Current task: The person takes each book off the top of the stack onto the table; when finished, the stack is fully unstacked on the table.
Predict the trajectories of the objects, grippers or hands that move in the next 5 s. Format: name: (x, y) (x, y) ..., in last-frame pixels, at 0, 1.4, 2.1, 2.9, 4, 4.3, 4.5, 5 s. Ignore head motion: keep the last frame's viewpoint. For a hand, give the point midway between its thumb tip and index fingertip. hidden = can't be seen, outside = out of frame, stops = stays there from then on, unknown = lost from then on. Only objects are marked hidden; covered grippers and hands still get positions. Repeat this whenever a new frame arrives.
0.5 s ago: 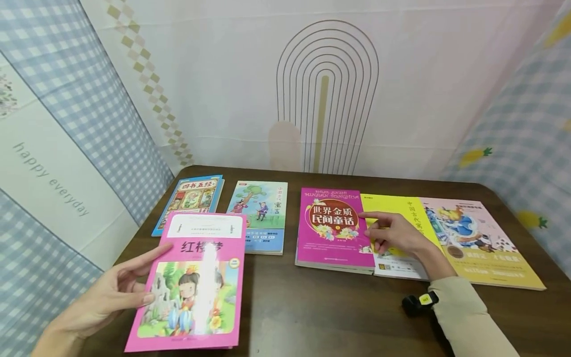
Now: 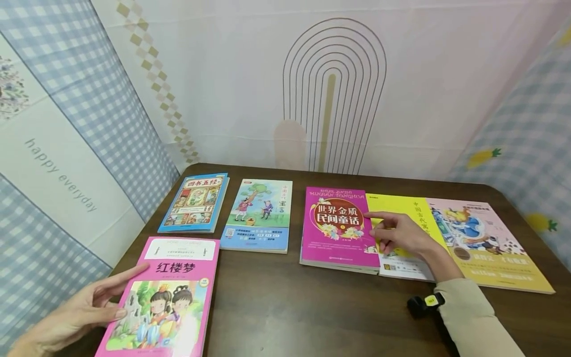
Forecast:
pink book with two cartoon children (红楼梦): (164, 302) (147, 309) (169, 298) stops
left hand: (140, 285) (129, 280) (260, 238) (316, 219) stops

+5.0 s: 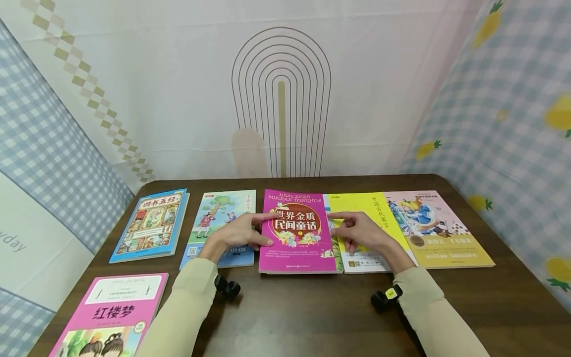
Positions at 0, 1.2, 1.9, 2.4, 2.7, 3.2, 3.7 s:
magenta folk tales book (世界金质民间童话): (296, 230) (295, 230) (294, 251) (272, 291) (256, 314) (227, 336) hidden
left hand: (279, 227) (275, 223) (267, 242) (238, 284) (219, 311) (194, 334) unknown

